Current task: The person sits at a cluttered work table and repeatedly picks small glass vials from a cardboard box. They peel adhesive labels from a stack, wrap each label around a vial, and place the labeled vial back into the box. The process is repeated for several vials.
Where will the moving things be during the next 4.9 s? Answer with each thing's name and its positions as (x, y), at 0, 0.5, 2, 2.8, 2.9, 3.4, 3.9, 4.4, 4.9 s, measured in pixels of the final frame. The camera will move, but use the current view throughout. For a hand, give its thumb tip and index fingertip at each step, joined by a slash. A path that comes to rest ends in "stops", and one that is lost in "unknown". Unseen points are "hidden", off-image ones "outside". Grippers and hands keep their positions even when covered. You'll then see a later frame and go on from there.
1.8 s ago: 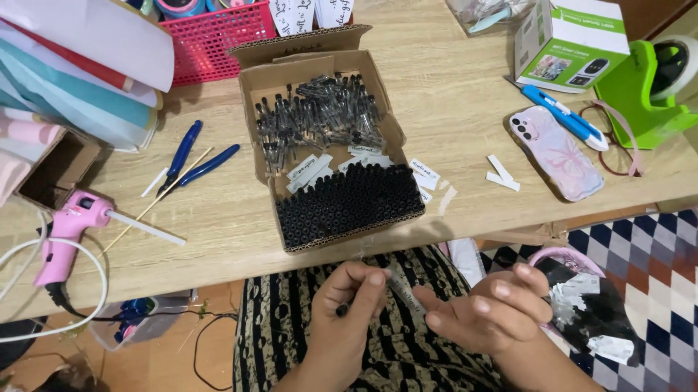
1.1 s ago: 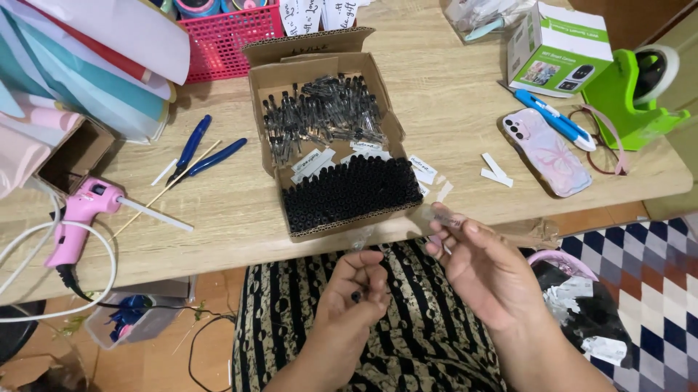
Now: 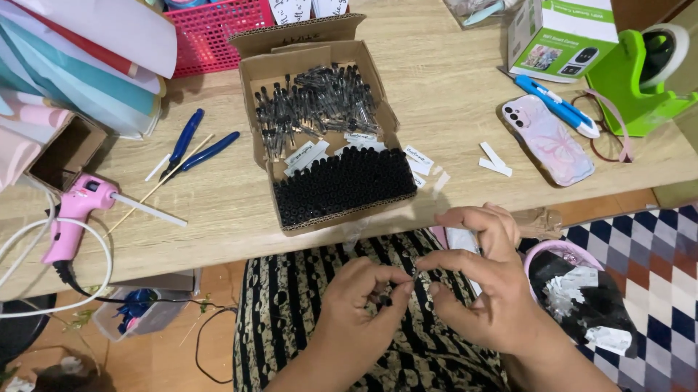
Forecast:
small glass vial with black cap: (382, 296) (372, 287) (404, 269) (415, 274) (416, 274) (418, 286) (419, 276) (429, 286) (437, 274)
clear adhesive label: (421, 280) (413, 258) (411, 260) (419, 269) (419, 269) (418, 286) (419, 276) (427, 286) (434, 276)
left hand: (410, 287)/(410, 284) (408, 284)/(410, 275) (404, 285)/(408, 277) (413, 291)/(410, 292) (413, 291)/(411, 292) (418, 295)/(414, 294) (409, 292)/(411, 295) (412, 299)/(428, 305) (425, 296)/(419, 280)
right hand: (435, 290)/(421, 268) (421, 270)/(421, 253) (458, 271)/(455, 263) (427, 277)/(439, 281) (423, 277)/(435, 280) (420, 269)/(433, 268) (422, 279)/(433, 272) (425, 292)/(417, 258) (441, 278)/(431, 266)

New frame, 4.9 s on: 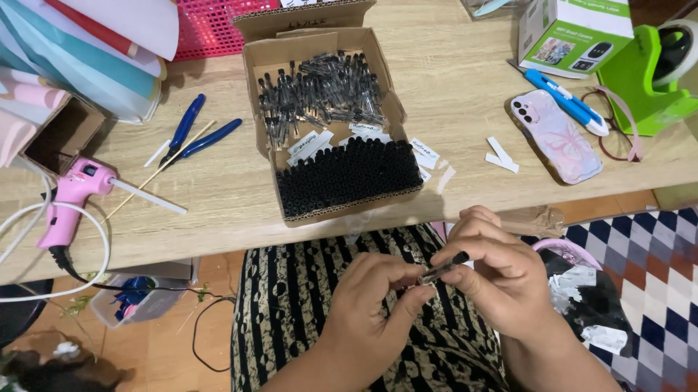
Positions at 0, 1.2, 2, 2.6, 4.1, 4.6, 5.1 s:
small glass vial with black cap: (440, 270) (434, 282) (437, 288) (435, 293) (435, 305) (452, 251) (468, 197)
clear adhesive label: (436, 272) (431, 285) (434, 290) (434, 295) hidden hidden hidden
left hand: (427, 292)/(420, 276) (415, 299)/(422, 305) (418, 305)/(432, 309) (419, 309)/(431, 322) (412, 316)/(433, 322) (392, 321)/(423, 322) (296, 287)/(313, 253)
right hand: (444, 275)/(433, 262) (429, 292)/(425, 274) (438, 294)/(430, 287) (432, 300)/(423, 272) (428, 339)/(421, 305) unknown

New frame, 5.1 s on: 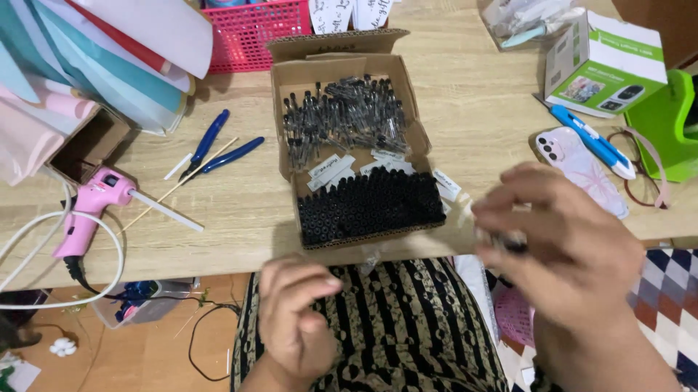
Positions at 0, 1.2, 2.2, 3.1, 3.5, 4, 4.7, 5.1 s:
printed label with white backing: (446, 185) (446, 185) (468, 274) (455, 389) (452, 373) (438, 361) (445, 363) (448, 361)
left hand: (318, 320)/(335, 282) (248, 200)/(231, 180) (429, 303)/(422, 260) (463, 368)/(454, 372) (455, 358)/(444, 369) (442, 350)/(433, 358) (447, 353)/(437, 362) (449, 350)/(438, 362)
right hand: (477, 257)/(484, 241) (439, 161)/(450, 161) (480, 270)/(481, 257) (477, 370)/(469, 359) (465, 371)/(458, 359) (450, 366)/(445, 353) (457, 368)/(452, 360) (459, 366)/(454, 358)

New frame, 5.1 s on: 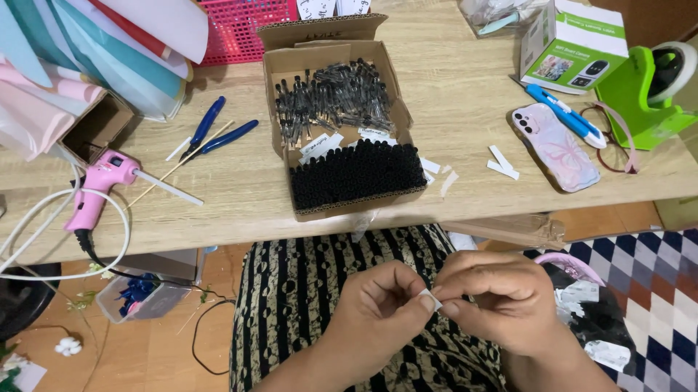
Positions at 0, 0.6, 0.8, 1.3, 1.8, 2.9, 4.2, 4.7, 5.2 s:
printed label with white backing: (430, 302) (430, 303) (428, 302) (412, 307) (414, 297) (406, 284) hidden (355, 213) hidden
left hand: (432, 297)/(422, 308) (435, 300)/(424, 311) (434, 300)/(423, 309) (429, 300)/(420, 309) (437, 295)/(424, 292) (428, 285)/(425, 279) (432, 266)/(430, 240) (363, 229)/(347, 201) (250, 165)/(226, 145)
right hand: (439, 305)/(435, 298) (439, 307)/(436, 301) (438, 308)/(434, 298) (436, 303)/(435, 299) (441, 294)/(447, 299) (437, 283)/(444, 269) (483, 228)/(567, 164) (509, 156)/(550, 113) (434, 121)/(451, 53)

